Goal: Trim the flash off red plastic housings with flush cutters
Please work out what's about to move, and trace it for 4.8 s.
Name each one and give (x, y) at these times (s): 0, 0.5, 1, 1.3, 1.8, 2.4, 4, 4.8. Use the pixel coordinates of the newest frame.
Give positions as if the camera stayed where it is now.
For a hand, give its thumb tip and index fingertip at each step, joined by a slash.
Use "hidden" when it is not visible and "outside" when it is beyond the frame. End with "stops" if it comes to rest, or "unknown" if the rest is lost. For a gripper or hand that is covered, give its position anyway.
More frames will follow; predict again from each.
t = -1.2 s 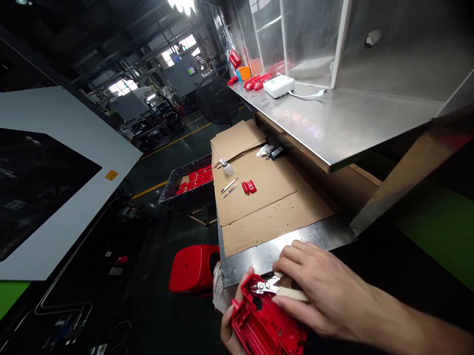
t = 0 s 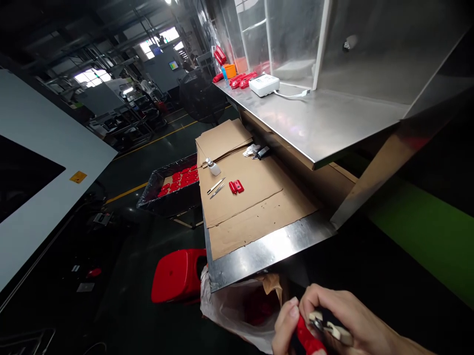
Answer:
red hinged plastic housing: (307, 335) (274, 323) (245, 312) (242, 316) (240, 326) (243, 326) hidden hidden
flush cutters with cream handles: (327, 328) (332, 264) (322, 247) (282, 294) (252, 339) (255, 344) outside outside
right hand: (310, 343)/(318, 327) (341, 273)/(335, 274) (315, 262)/(315, 242) (292, 313)/(274, 268) (260, 335)/(257, 320) (263, 339)/(264, 323) outside (312, 339)/(315, 348)

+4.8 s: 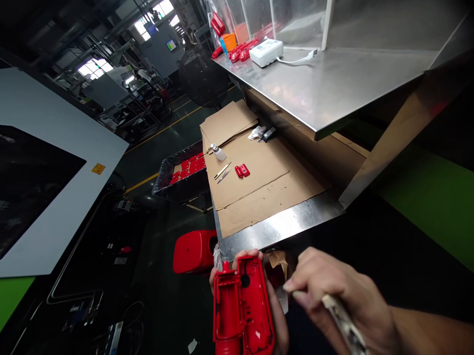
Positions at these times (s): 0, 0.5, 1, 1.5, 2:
flush cutters with cream handles: (344, 323) (350, 246) (336, 244) (330, 245) (326, 249)
right hand: (305, 296)/(305, 301) (371, 248)/(357, 249) (331, 252)/(332, 244) (326, 256)/(324, 244) (322, 258)/(320, 246)

